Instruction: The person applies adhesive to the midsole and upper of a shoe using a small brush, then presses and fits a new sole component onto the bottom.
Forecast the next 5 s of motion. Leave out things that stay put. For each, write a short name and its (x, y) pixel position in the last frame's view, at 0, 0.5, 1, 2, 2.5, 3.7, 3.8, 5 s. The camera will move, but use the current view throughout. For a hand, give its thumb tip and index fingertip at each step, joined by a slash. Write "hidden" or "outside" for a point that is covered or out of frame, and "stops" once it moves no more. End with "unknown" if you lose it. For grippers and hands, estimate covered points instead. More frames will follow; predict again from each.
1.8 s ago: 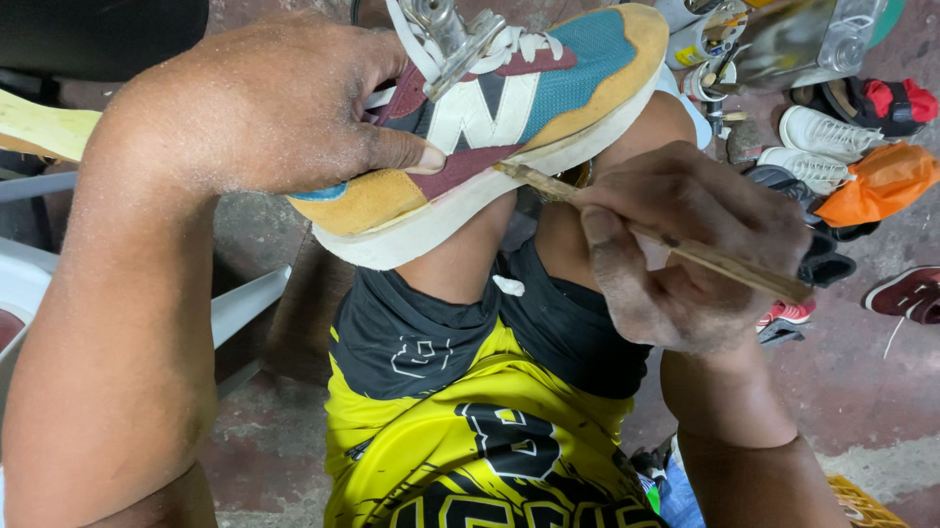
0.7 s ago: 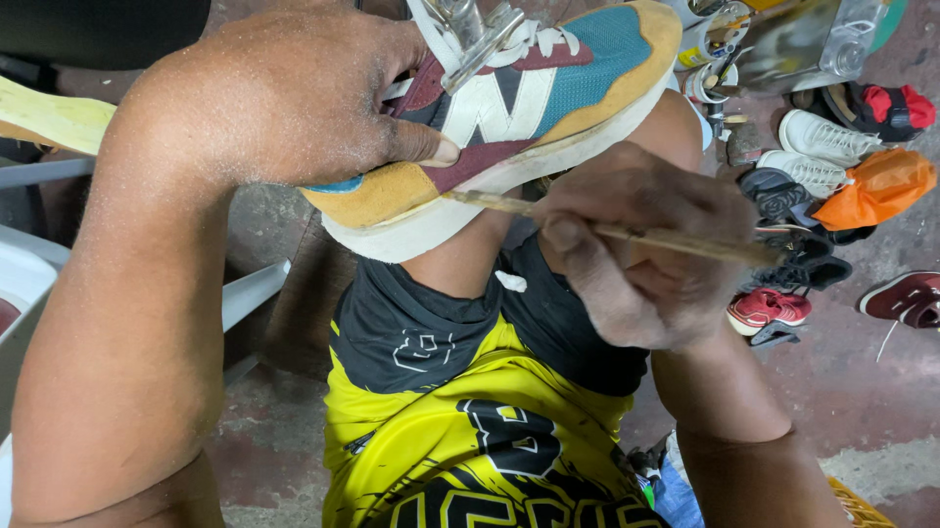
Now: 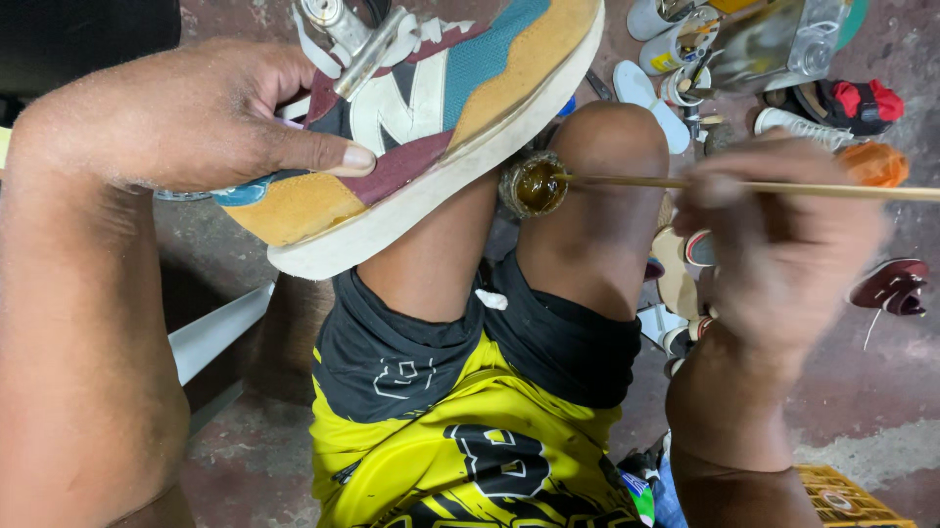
teal, tan and maroon sneaker: (411, 125) (415, 139) (396, 136) (443, 192) (421, 163) (423, 139) stops
thin wooden glue stick: (752, 186) (624, 160) (824, 231) (735, 225) (761, 232) (692, 83) (691, 86) (729, 51)
left hand: (355, 161)/(355, 140) (364, 174)/(350, 147) (351, 169)/(352, 159) (381, 209)/(355, 158) (388, 191)/(375, 143) (381, 157)/(371, 128) (380, 158)/(362, 128) (384, 157)/(364, 134)
right hand: (715, 180)/(703, 181) (595, 166)/(587, 172) (928, 195)/(852, 220) (791, 203)/(746, 220) (847, 209)/(787, 234) (674, 62)/(656, 102) (674, 60)/(656, 103) (701, 26)/(683, 73)

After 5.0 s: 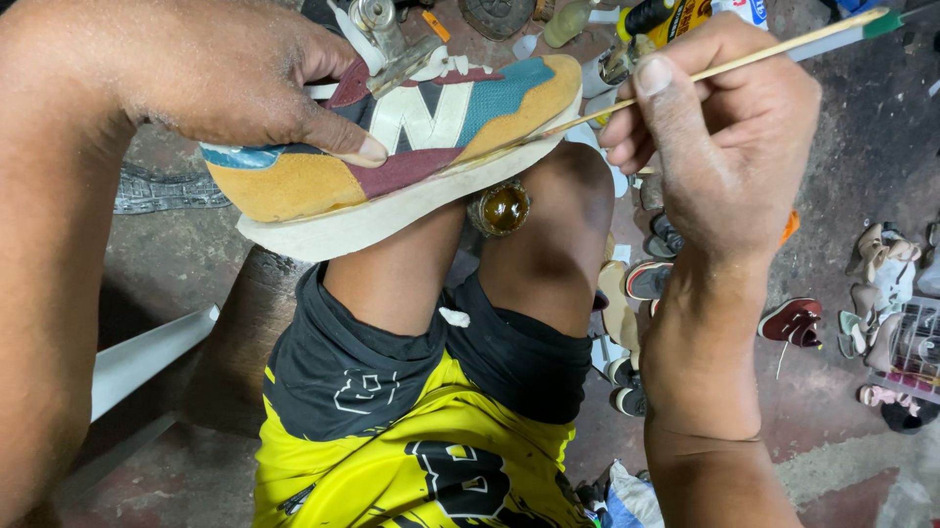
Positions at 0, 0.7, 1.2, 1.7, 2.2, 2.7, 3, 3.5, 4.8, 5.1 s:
teal, tan and maroon sneaker: (408, 144) (418, 159) (413, 162) (406, 163) (420, 196) (421, 190) (412, 165) (405, 152) (421, 148) (420, 146)
thin wooden glue stick: (679, 84) (662, 131) (730, 107) (785, 143) (679, 232) (593, 215) (741, 232) (729, 155) (611, 135) (619, 132)
left hand: (371, 157)/(349, 137) (367, 164)/(362, 128) (371, 172)/(352, 119) (368, 177)/(342, 126) (367, 212)/(335, 163) (370, 207)/(344, 156) (367, 178)/(361, 136) (364, 165)/(350, 133) (383, 163)/(348, 144) (384, 159)/(355, 143)
right hand: (658, 62)/(643, 99) (639, 109)/(626, 142) (708, 89)/(691, 111) (841, 114)/(800, 142) (670, 223)/(662, 224) (584, 211)/(574, 211) (821, 202)/(764, 223) (769, 142)/(730, 157) (590, 118)/(579, 143) (603, 113)/(591, 140)

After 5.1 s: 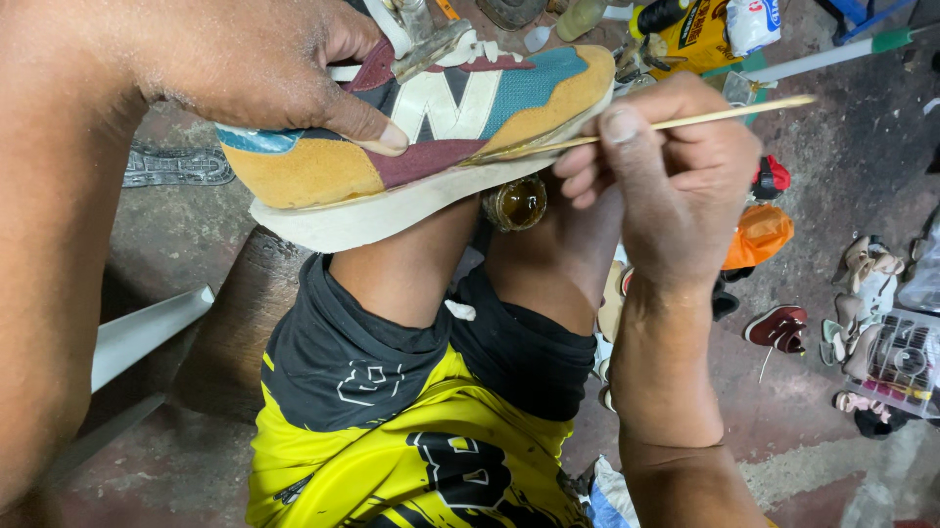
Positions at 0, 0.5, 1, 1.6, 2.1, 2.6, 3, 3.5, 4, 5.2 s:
teal, tan and maroon sneaker: (430, 132) (421, 143) (410, 149) (395, 143) (401, 155) (401, 161) (399, 155) (397, 154) (384, 148) (384, 151)
thin wooden glue stick: (642, 128) (705, 117) (762, 106) (712, 212) (630, 204) (835, 257) (724, 187) (779, 134) (825, 158) (780, 111)
left hand: (392, 143)/(361, 125) (383, 156)/(369, 127) (373, 162)/(354, 104) (356, 163)/(339, 121) (359, 170)/(336, 111) (359, 176)/(340, 112) (361, 167)/(341, 113) (355, 169)/(332, 124) (354, 166)/(326, 127) (352, 165)/(344, 125)
right hand: (627, 106)/(611, 134) (705, 90)/(687, 119) (752, 86)/(730, 111) (695, 192)/(685, 208) (627, 191)/(613, 213) outside/(864, 231) (747, 172)/(707, 187) (776, 115)/(746, 140) (855, 137)/(814, 146) (745, 114)/(723, 121)

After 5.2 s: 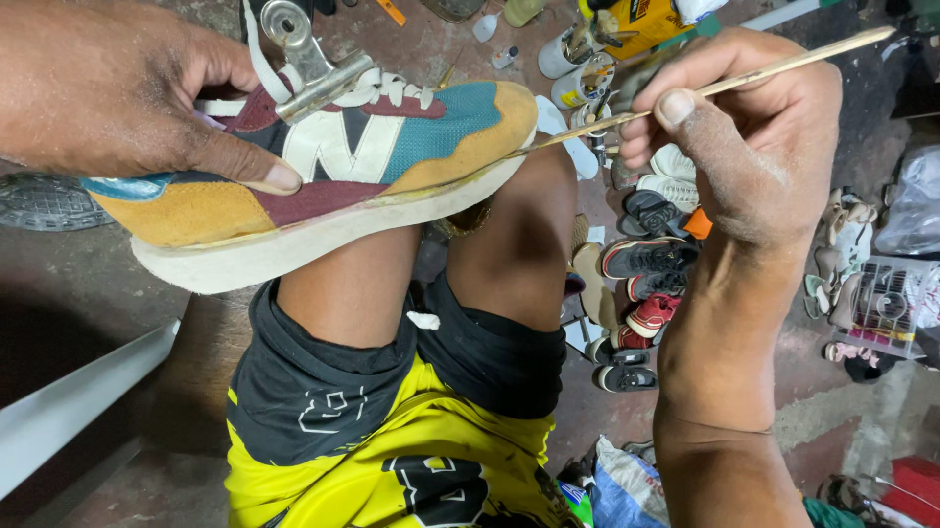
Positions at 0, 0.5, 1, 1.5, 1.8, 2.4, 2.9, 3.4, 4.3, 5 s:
teal, tan and maroon sneaker: (326, 173) (326, 172) (328, 175) (335, 176) (341, 180) (346, 180) (364, 201) (385, 205) (339, 133) (312, 54)
thin wooden glue stick: (705, 91) (728, 97) (652, 195) (612, 194) (694, 192) (659, 158) (807, 112) (559, 206) (727, 169) (458, 188)
left hand: (293, 193)/(282, 152) (280, 189)/(282, 151) (286, 197)/(260, 151) (293, 192)/(266, 136) (299, 191)/(278, 136) (298, 194)/(283, 129) (300, 223)/(268, 164) (327, 244)/(280, 197) (298, 184)/(292, 133) (296, 90)/(275, 62)
right hand: (670, 98)/(652, 107) (682, 97)/(669, 113) (625, 191)/(616, 194) (626, 187)/(599, 203) (736, 189)/(686, 192) (647, 154)/(624, 153) (818, 128)/(755, 125) (567, 213)/(565, 198) (673, 175)/(664, 194) (415, 202)/(397, 112)

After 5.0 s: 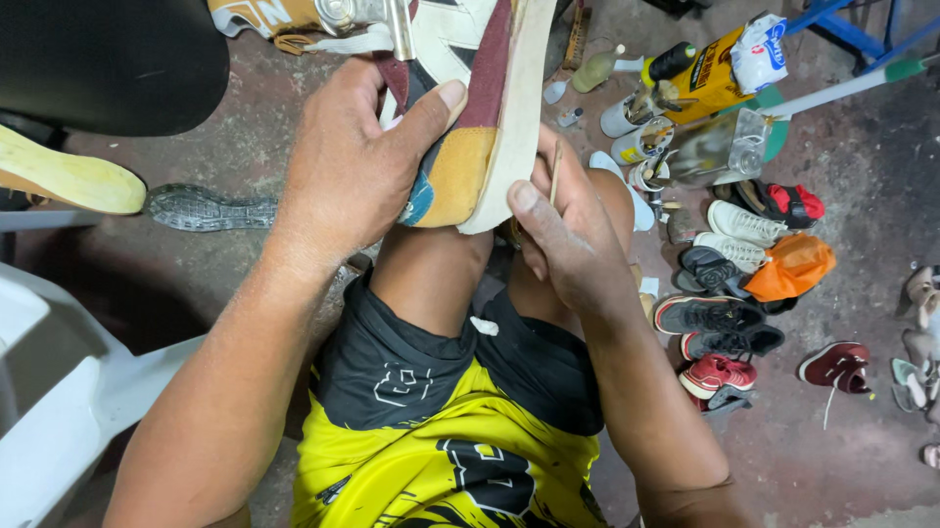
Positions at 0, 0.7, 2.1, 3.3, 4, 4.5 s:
teal, tan and maroon sneaker: (463, 73) (439, 109) (473, 160) (467, 164) (469, 172) (461, 173)
thin wooden glue stick: (554, 183) (533, 223) (588, 218) (830, 301) (717, 219) (619, 167)
left hand: (452, 95)/(432, 80) (456, 221)/(383, 175) (467, 228)/(425, 237) (460, 238)/(408, 250) (468, 249)/(409, 255) (466, 245)/(411, 244)
right hand: (523, 185)/(510, 124) (538, 151)/(465, 165) (562, 210)/(576, 214) (873, 258)/(848, 257) (756, 210)/(706, 237) (598, 172)/(572, 208)

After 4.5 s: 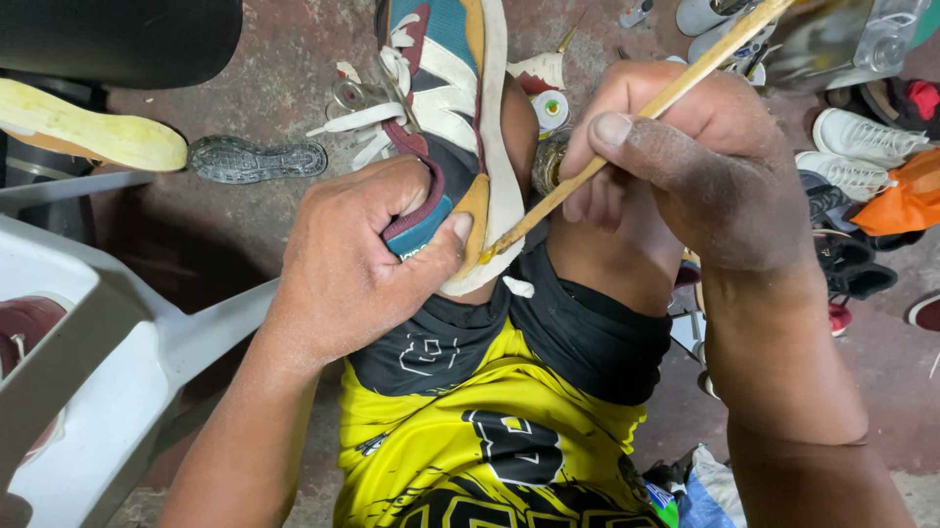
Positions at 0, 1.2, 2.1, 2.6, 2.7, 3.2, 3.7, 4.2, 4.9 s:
teal, tan and maroon sneaker: (448, 139) (447, 134) (475, 147) (467, 136) (468, 131) (461, 130) (475, 136) (464, 131) (444, 118)
thin wooden glue stick: (640, 120) (744, 238) (691, 376) (709, 162) (677, 159) (686, 151) (708, 138) (830, 200) (839, 186)
left hand: (460, 225)/(398, 228) (482, 214)/(437, 235) (525, 185)/(476, 206) (524, 144)/(459, 160) (523, 140)/(457, 160) (525, 140)/(468, 154) (535, 151)/(482, 155) (504, 213)/(454, 176) (503, 196)/(482, 141)
right hand: (609, 130)/(582, 174) (756, 227)/(709, 220) (663, 340)/(644, 322) (728, 135)/(677, 179) (692, 137)/(648, 177) (682, 138)/(644, 175) (718, 117)/(678, 157) (907, 194)/(862, 193) outside/(879, 179)

